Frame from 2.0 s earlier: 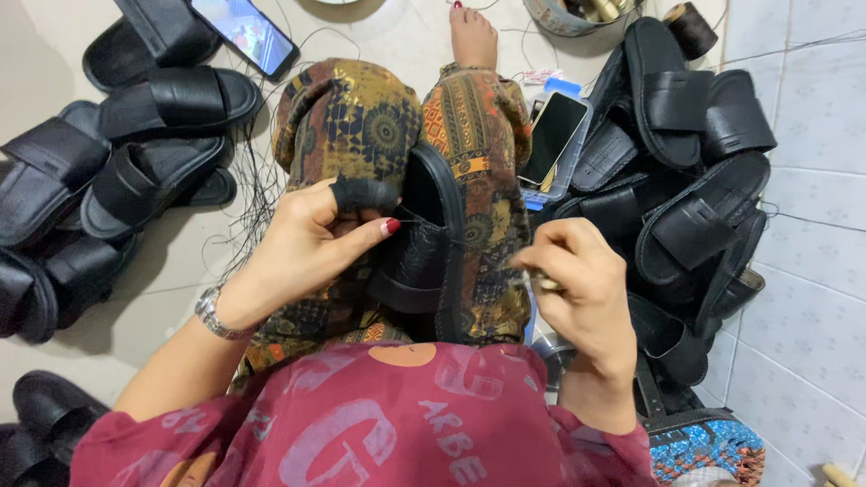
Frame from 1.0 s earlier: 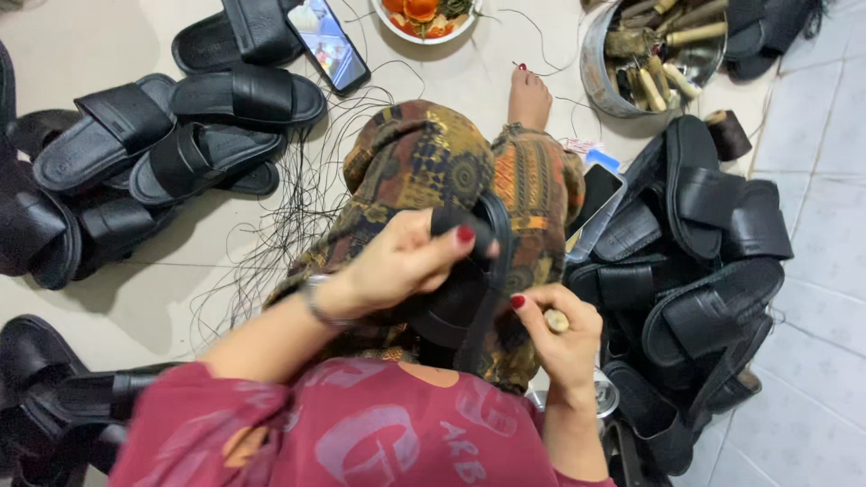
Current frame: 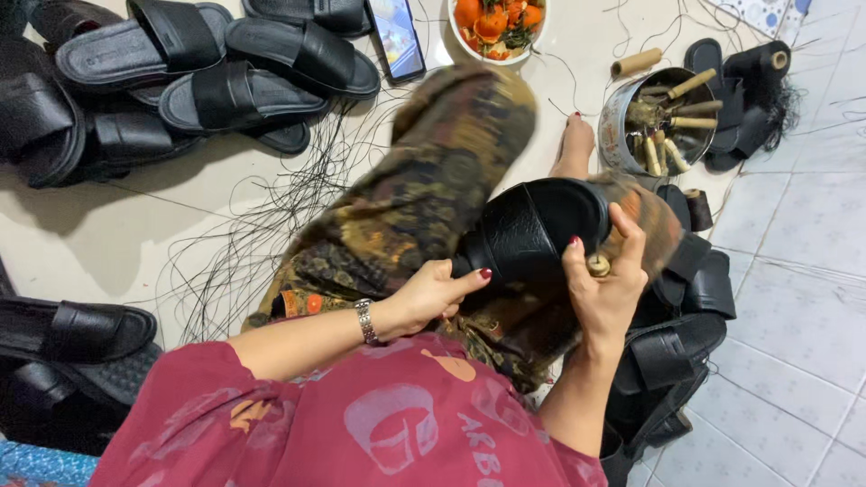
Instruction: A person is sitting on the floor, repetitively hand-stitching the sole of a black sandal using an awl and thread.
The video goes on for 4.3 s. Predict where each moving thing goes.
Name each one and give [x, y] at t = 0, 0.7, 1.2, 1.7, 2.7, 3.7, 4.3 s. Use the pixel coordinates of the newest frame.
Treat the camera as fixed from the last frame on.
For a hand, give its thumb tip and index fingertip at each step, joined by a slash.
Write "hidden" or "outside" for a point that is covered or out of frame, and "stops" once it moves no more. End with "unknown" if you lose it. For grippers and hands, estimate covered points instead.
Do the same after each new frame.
black slide sandal: [530, 233] [530, 246] [520, 247] [524, 258] [524, 257] [537, 242] [537, 242]
wooden-handled awl: [597, 265] [599, 254] [593, 279] [587, 304] [576, 302] [551, 286] [533, 298]
black stitching thread: hidden hidden [518, 243] [557, 241] [557, 241] [564, 236] [572, 246]
left hand: [483, 284]/[479, 294] [478, 282]/[478, 292] [362, 85]/[333, 68] [565, 247]/[590, 207] [570, 254]/[577, 207] [536, 244]/[514, 226] [548, 273]/[532, 261]
right hand: [581, 252]/[617, 216] [576, 240]/[610, 205] [615, 325]/[626, 289] [575, 319]/[569, 276] [560, 319]/[564, 274] [544, 297]/[555, 285] [523, 305]/[541, 288]

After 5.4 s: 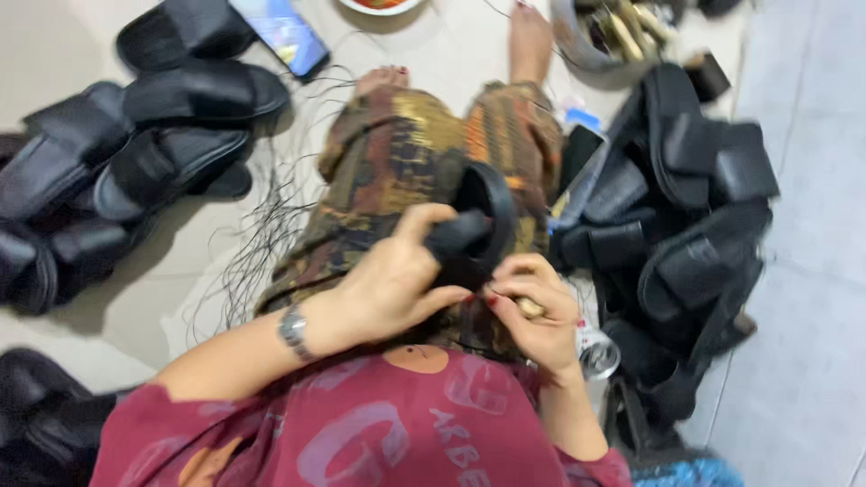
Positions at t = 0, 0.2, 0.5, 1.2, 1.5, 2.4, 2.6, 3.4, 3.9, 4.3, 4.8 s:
black slide sandal: [476, 230] [493, 235] [484, 232] [479, 232] [479, 232] [464, 250] [468, 247] [463, 238] stops
wooden-handled awl: [525, 306] [614, 341] [541, 316] [526, 306] [541, 288] [531, 299] [533, 301] [490, 281] [497, 293] [482, 291] [537, 337]
black stitching thread: hidden hidden hidden [473, 257] [488, 267] [480, 248] [480, 248] [483, 237] [480, 253] [464, 245] [487, 265]
left hand: [469, 299]/[453, 254] [478, 297]/[460, 260] [455, 282]/[454, 240] [409, 253]/[445, 213] [454, 271]/[447, 270] [493, 235]/[469, 190] [507, 234]/[502, 190] [452, 250]/[445, 216] [449, 268]/[433, 267] [443, 235]/[431, 225] [445, 232]/[466, 216]
right hand: [494, 303]/[499, 294] [543, 345]/[534, 336] [519, 310]/[522, 288] [513, 288]/[516, 276] [499, 273]/[501, 281] [521, 318]/[497, 267] [522, 329]/[502, 265] [478, 293]/[498, 274] [489, 310]/[504, 277] [476, 303]/[484, 276] [552, 355]/[533, 330]

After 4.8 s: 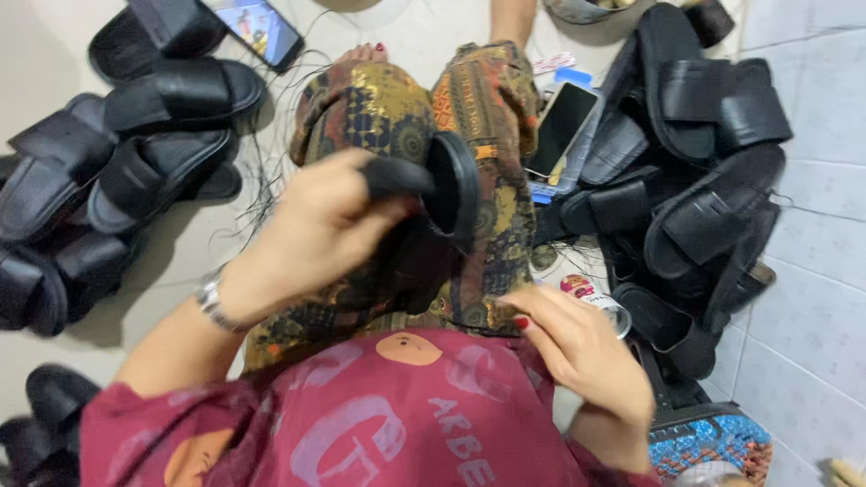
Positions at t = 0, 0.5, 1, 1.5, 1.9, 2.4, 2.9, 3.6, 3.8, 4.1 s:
wooden-handled awl: [521, 310] [510, 289] [535, 325] [512, 290] [566, 304] [516, 298] [825, 301] [508, 276] [509, 276] [506, 267]
black stitching thread: [453, 243] [431, 226] [453, 243] [435, 226] [433, 224] [440, 234] [443, 245] [437, 231] [445, 244] [440, 235]
left hand: [397, 216]/[416, 197] [395, 231]/[401, 209] [356, 206]/[357, 180] [316, 198]/[310, 170] [317, 199]/[309, 171] [371, 238]/[372, 222] [288, 212]/[300, 162] [385, 248]/[373, 251] [394, 277]/[401, 290] [413, 155]/[424, 182]
right hand: [537, 326]/[517, 303] [514, 287]/[494, 253] [495, 306]/[482, 300] [486, 276]/[490, 252] [526, 278]/[537, 245] [501, 282]/[496, 248] [736, 252]/[726, 266] [473, 263]/[476, 250] [470, 264]/[474, 254] [465, 254]/[462, 263]

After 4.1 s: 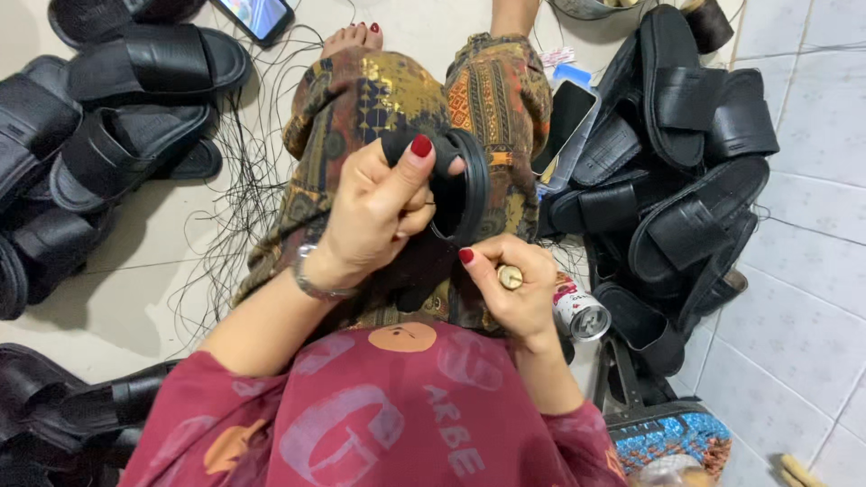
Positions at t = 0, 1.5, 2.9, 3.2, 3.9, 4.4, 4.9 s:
black slide sandal: [447, 214] [435, 230] [447, 223] stops
wooden-handled awl: [510, 276] [493, 267] [576, 341] [534, 292] [546, 290] [810, 317] [543, 252]
black stitching thread: [447, 239] [441, 233] [465, 255] [453, 242] [459, 243] [445, 240] [482, 245]
left hand: [429, 158]/[439, 186] [474, 224]/[426, 161] [437, 246]/[452, 217] [408, 239]/[413, 188] [409, 259]/[410, 225] [179, 129]/[141, 99] [448, 234]/[426, 255]
right hand: [468, 260]/[466, 269] [484, 284]/[477, 255] [555, 350]/[534, 299] [480, 303]/[508, 283] [545, 277]/[525, 256] [776, 284]/[780, 305] [494, 245]/[500, 253]

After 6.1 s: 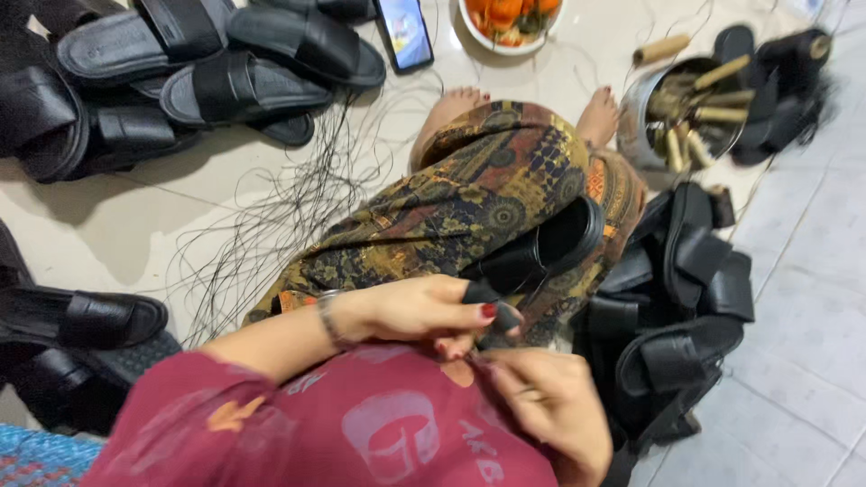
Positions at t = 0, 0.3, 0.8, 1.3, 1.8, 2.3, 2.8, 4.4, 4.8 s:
wooden-handled awl: [528, 394] [588, 353] hidden hidden hidden hidden hidden [516, 382] [541, 356]
left hand: [483, 313]/[489, 331] [306, 172]/[303, 186] [423, 115]/[405, 118] [391, 94]/[378, 101] [426, 102]/[405, 104] [431, 106]/[410, 107] [434, 121]/[419, 119] [514, 330]/[478, 298] [302, 115]/[310, 87]
right hand: [499, 369]/[494, 359] [551, 347]/[547, 326] [591, 70]/[590, 63] [566, 62]/[579, 83] [584, 68]/[579, 78] [579, 57]/[576, 70] [581, 59]/[580, 71] [495, 362]/[496, 364] [576, 349]/[577, 315]

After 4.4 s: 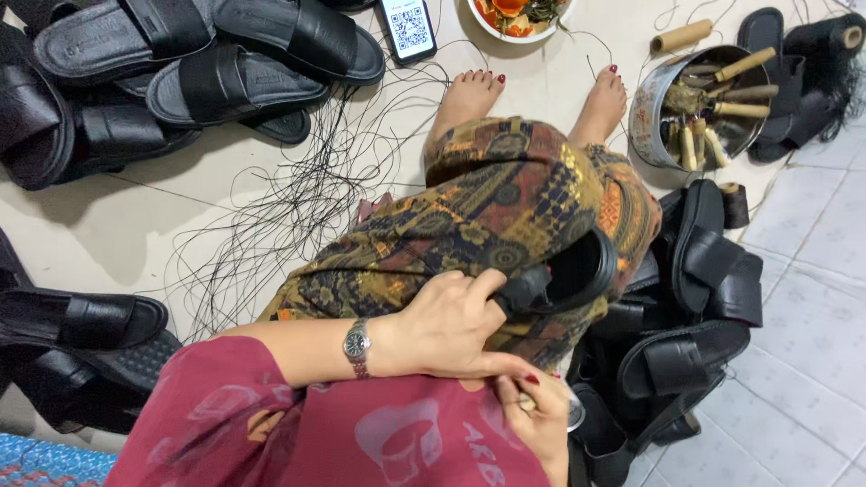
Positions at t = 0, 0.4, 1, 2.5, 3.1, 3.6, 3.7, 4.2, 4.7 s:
black slide sandal: [562, 275] [562, 275] [543, 278] [541, 269] [535, 263] stops
wooden-handled awl: [526, 400] [554, 378] [601, 338] [577, 325] [606, 372] [606, 372] [606, 372] [606, 372] [574, 327]
black stitching thread: hidden [524, 278] [529, 287] [529, 287] [529, 287] [529, 287] [529, 287] [529, 287] [542, 294]
left hand: [528, 363]/[490, 322] [297, 132]/[305, 97] [572, 273]/[577, 225] [579, 284]/[573, 217] [509, 473]/[585, 383] [512, 446]/[557, 406] [507, 439]/[511, 421] outside [528, 315]/[502, 305]
right hand: [505, 380]/[506, 381] [591, 378]/[595, 343] [586, 355]/[575, 309] [566, 336]/[571, 309] [555, 413]/[563, 410] [534, 446]/[529, 437] [551, 449]/[539, 431] [523, 472]/[523, 451] [565, 336]/[571, 319]

